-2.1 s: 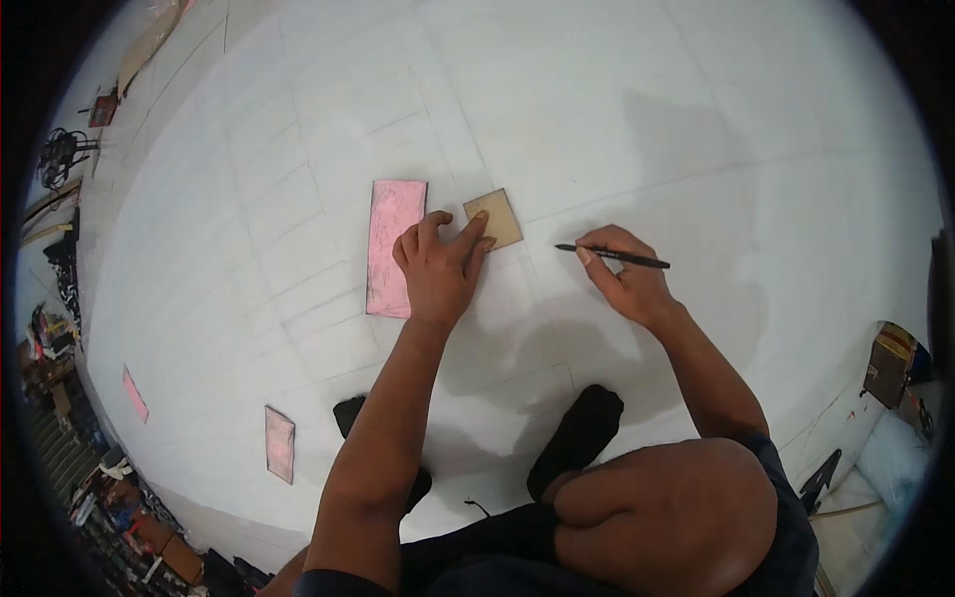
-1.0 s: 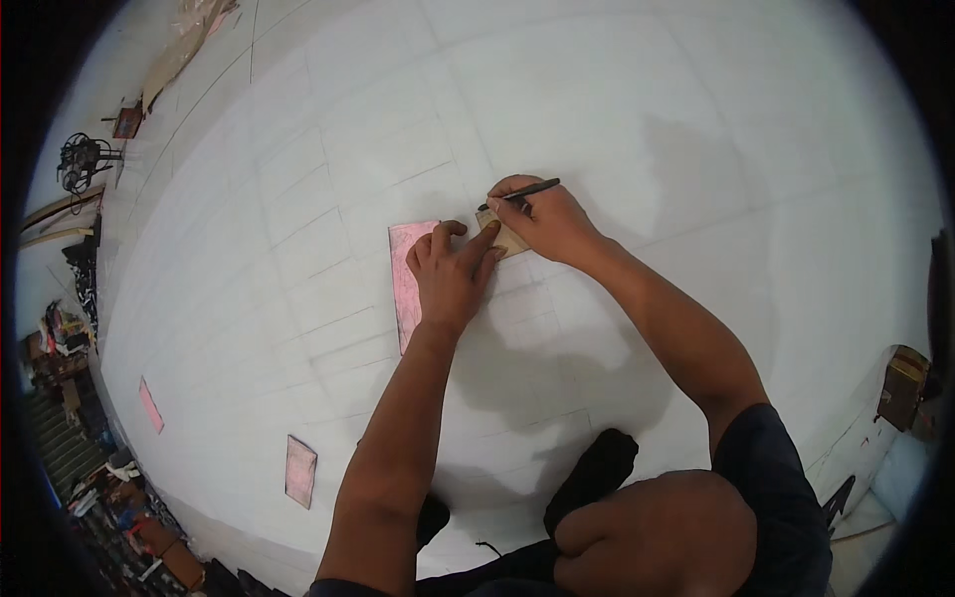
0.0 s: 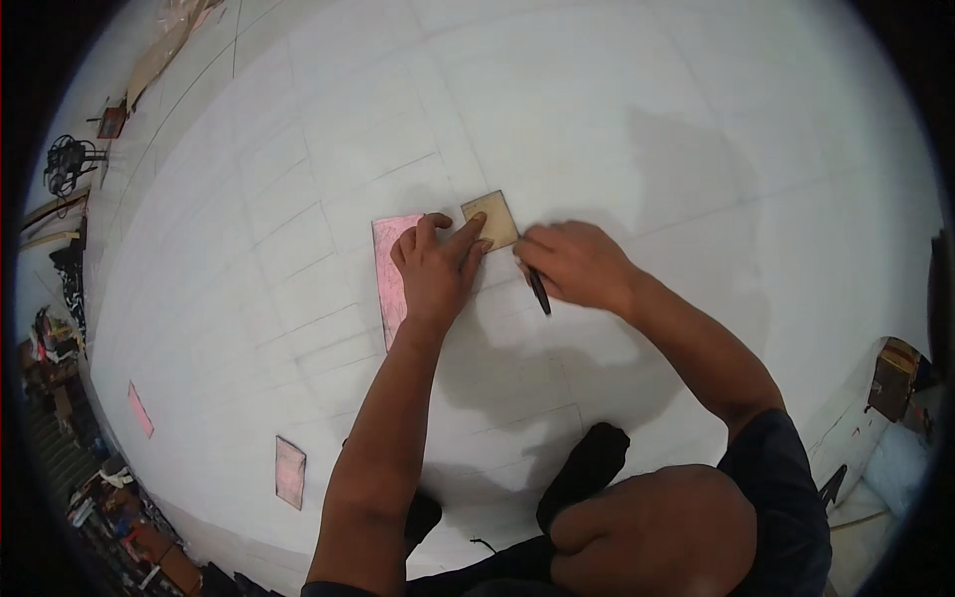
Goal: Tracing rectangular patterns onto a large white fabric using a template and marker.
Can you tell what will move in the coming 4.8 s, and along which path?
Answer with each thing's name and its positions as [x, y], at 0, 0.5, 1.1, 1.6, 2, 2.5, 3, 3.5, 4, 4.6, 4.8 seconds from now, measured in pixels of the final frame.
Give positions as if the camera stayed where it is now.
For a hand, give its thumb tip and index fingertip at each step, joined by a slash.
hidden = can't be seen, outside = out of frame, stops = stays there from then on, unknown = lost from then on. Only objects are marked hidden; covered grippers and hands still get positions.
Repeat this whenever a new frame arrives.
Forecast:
small brown square cardboard template: [489, 221] [478, 176] [472, 176] [476, 177] [474, 176] [473, 178] [457, 132] stops
black pen: [534, 279] [589, 231] [526, 138] [496, 129] [526, 128] [580, 154] [584, 163] [486, 98] [461, 88] [491, 130] [538, 139]
left hand: [481, 241]/[480, 216] [470, 191]/[467, 169] [461, 197]/[460, 170] [466, 193]/[464, 169] [465, 196]/[464, 170] [464, 196]/[463, 172] [446, 149]/[445, 126] stops
right hand: [528, 257]/[526, 246] [557, 227]/[556, 218] [493, 139]/[490, 138] [471, 139]/[476, 137] [501, 134]/[504, 133] [538, 157]/[538, 147] [555, 146]/[552, 138] [459, 105]/[459, 102] [445, 96]/[447, 101] [477, 121]/[478, 110] [502, 138]/[503, 130]

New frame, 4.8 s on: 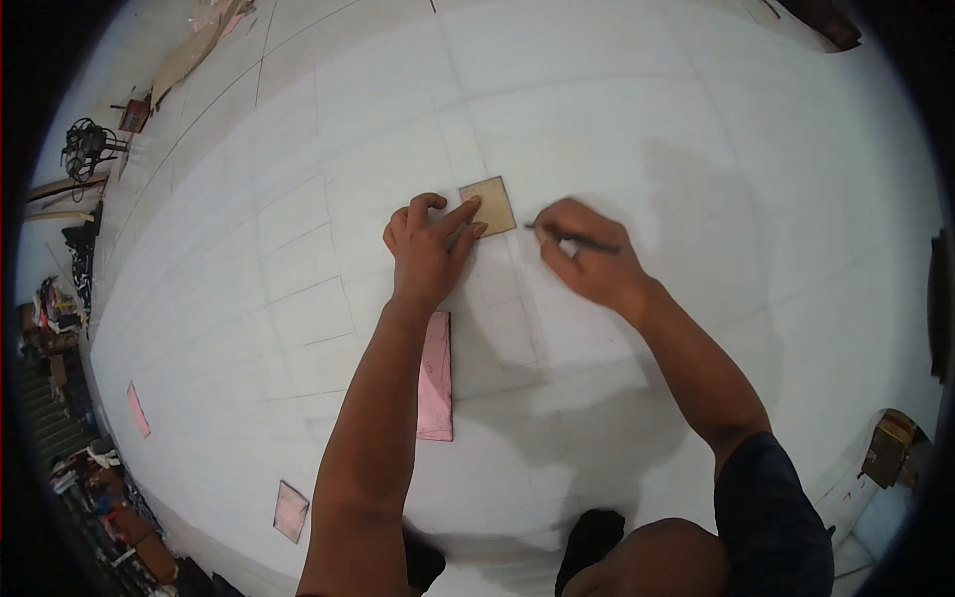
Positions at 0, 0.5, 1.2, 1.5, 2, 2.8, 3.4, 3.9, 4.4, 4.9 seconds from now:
small brown square cardboard template: [486, 207] [475, 168] [474, 160] [474, 165] [475, 163] [476, 159] [462, 120] stops
black pen: [573, 237] [600, 198] [600, 157] [493, 108] [511, 105] [584, 140] [570, 156] [589, 141] [482, 68] [498, 64]
left hand: [475, 224]/[474, 201] [460, 181]/[460, 160] [459, 175]/[460, 154] [462, 177]/[464, 159] [463, 176]/[464, 157] [461, 172]/[462, 151] [447, 130]/[449, 111] stops
right hand: [537, 232]/[538, 223] [574, 175]/[574, 166] [568, 144]/[564, 142] [469, 111]/[476, 117] [484, 115]/[493, 119] [551, 123]/[546, 121] [550, 134]/[548, 128] [564, 122]/[556, 111] [457, 74]/[463, 82] [474, 74]/[487, 87]

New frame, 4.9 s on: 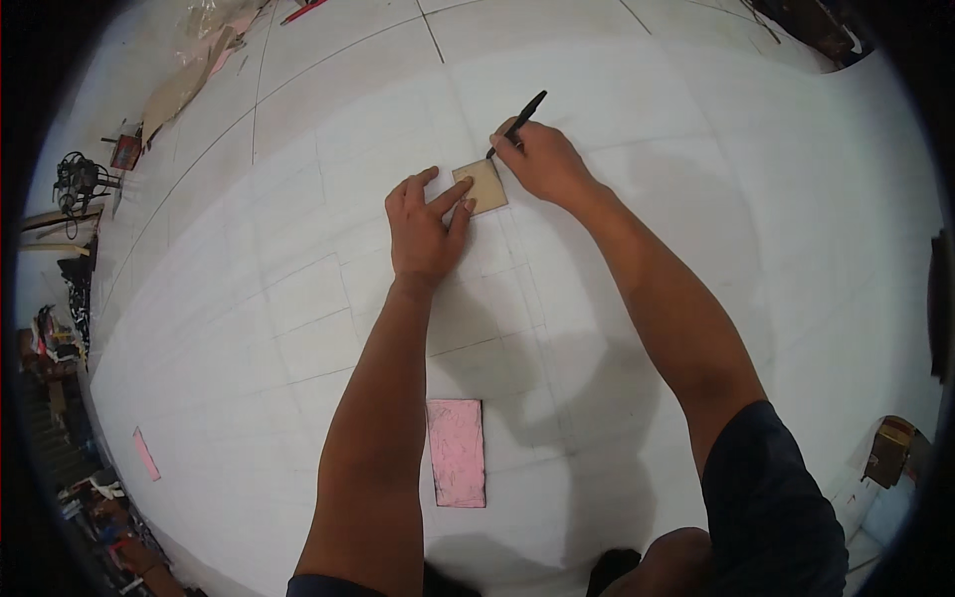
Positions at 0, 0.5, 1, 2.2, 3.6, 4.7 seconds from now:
small brown square cardboard template: [480, 187] [480, 187] [474, 187] [471, 157] [468, 157] [458, 115]
black pen: [516, 124] [516, 196] [551, 175] [505, 115] [533, 188] [564, 121]
left hand: [467, 200]/[467, 179] [468, 199]/[468, 179] [464, 200]/[464, 179] [461, 174]/[465, 152] [457, 176]/[459, 156] [447, 130]/[450, 113]
right hand: [491, 137]/[504, 149] [508, 195]/[511, 188] [541, 154]/[547, 139] [477, 113]/[475, 113] [514, 176]/[504, 165] [531, 106]/[524, 102]

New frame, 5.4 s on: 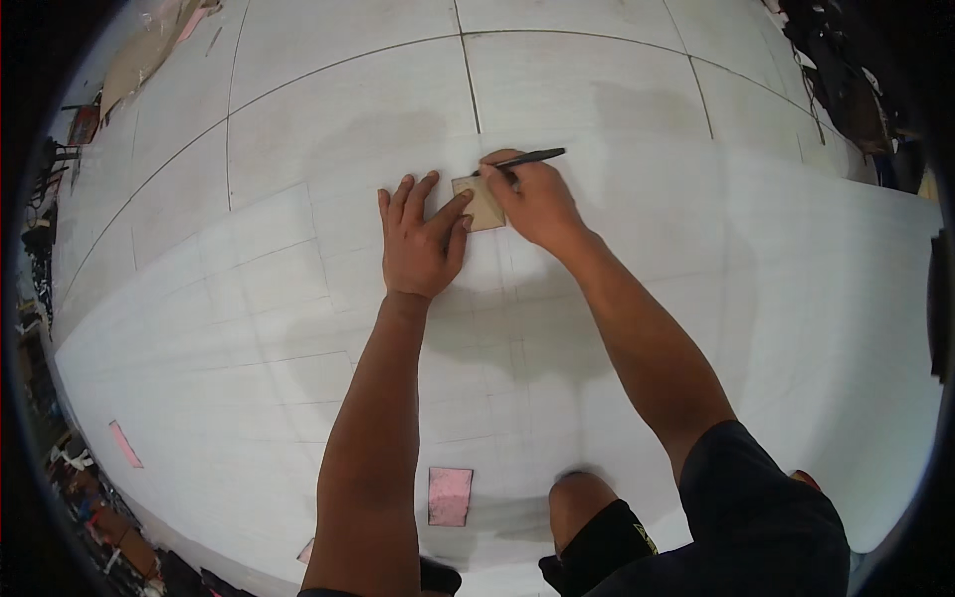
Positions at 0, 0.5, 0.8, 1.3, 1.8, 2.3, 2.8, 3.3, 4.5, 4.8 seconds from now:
small brown square cardboard template: [479, 201] [479, 202] [472, 201] [443, 272] [430, 287] [431, 334] [469, 468] stops
black pen: [519, 160] [534, 171] [542, 300] [608, 436] [593, 420] [599, 422] [594, 411] [604, 394] [637, 567] [593, 556]
left hand: [462, 214]/[468, 188] [462, 214]/[468, 188] [455, 212]/[459, 187] [439, 288]/[426, 260] [435, 344]/[406, 315] [426, 311]/[390, 294] [423, 483]/[386, 483] [485, 544]/[471, 540] [467, 528]/[431, 528] [462, 532]/[425, 530]
right hand: [480, 166]/[484, 164] [508, 168]/[506, 164] [526, 278]/[517, 266] [598, 423]/[606, 412] [586, 409]/[592, 398] [592, 413]/[599, 402] [586, 405]/[595, 392] [593, 388]/[605, 375] [620, 565]/[628, 560] [584, 555]/[586, 552]

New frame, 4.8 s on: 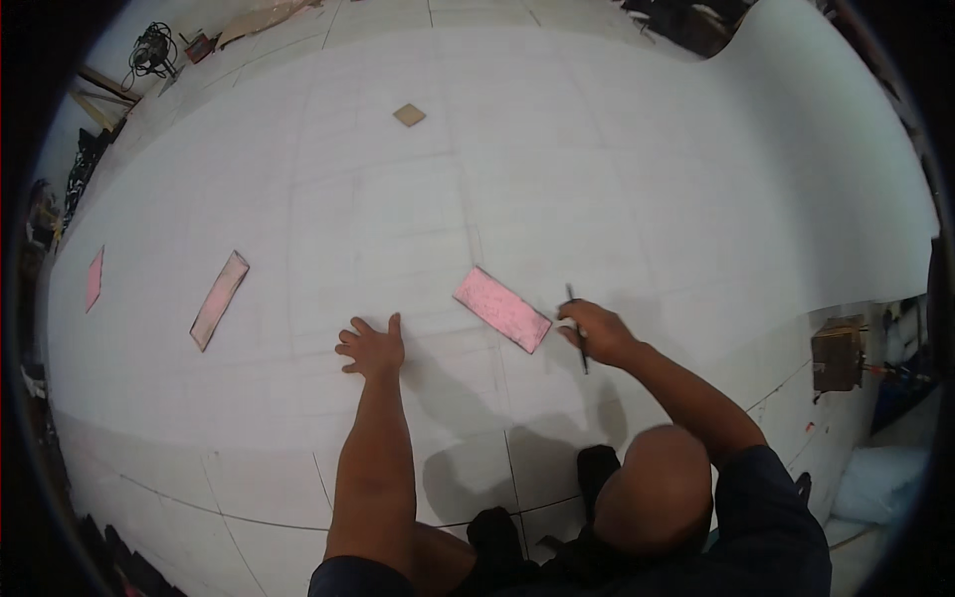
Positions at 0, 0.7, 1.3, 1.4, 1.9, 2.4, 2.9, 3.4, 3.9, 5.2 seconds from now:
black pen: [577, 328] [598, 354] [577, 404] [576, 406] [595, 403] [597, 398] [637, 347] [534, 363] [549, 366] [590, 418]
wide pink rectangular template: [503, 309] [578, 330] [549, 383] [546, 389] [546, 388] [549, 383] [551, 383] [547, 385] stops
left hand: [395, 313]/[353, 320] [444, 397]/[427, 373] [508, 410]/[507, 394] [540, 417]/[542, 394] [545, 414]/[537, 383] [556, 410]/[548, 378] [561, 411]/[555, 379] [560, 418]/[548, 387] [559, 419]/[547, 385] [550, 391]/[552, 375]
right hand: [563, 329]/[562, 312] [583, 349]/[586, 333] [564, 394]/[563, 383] [564, 397]/[562, 385] [581, 392]/[581, 379] [586, 385]/[584, 373] [623, 328]/[622, 311] [518, 372]/[512, 362] [535, 371]/[531, 362] [571, 419]/[570, 409]

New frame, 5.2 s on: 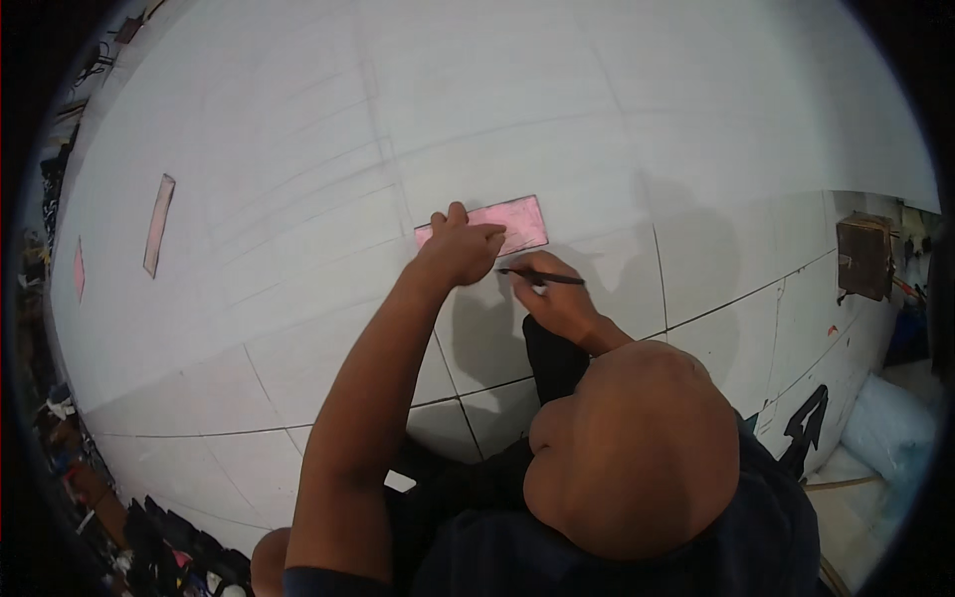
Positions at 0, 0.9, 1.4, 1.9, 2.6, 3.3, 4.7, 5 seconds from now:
black pen: [542, 276] [582, 244] [613, 252] [614, 242] [607, 213] [442, 165] [560, 216] [610, 187]
wide pink rectangular template: [482, 233] [484, 233] [482, 220] [469, 188] [475, 187] [474, 191] [467, 190] [463, 174]
left hand: [492, 242]/[497, 223] [499, 231]/[498, 237] [512, 259]/[498, 220] [497, 227]/[485, 189] [507, 225]/[492, 185] [505, 231]/[486, 199] [517, 229]/[500, 183] [509, 208]/[483, 169]
right hand: [516, 276]/[514, 264] [555, 246]/[558, 237] [589, 231]/[583, 219] [598, 219]/[588, 209] [586, 193]/[577, 176] [424, 171]/[424, 165] [548, 200]/[546, 187] [583, 176]/[583, 165]

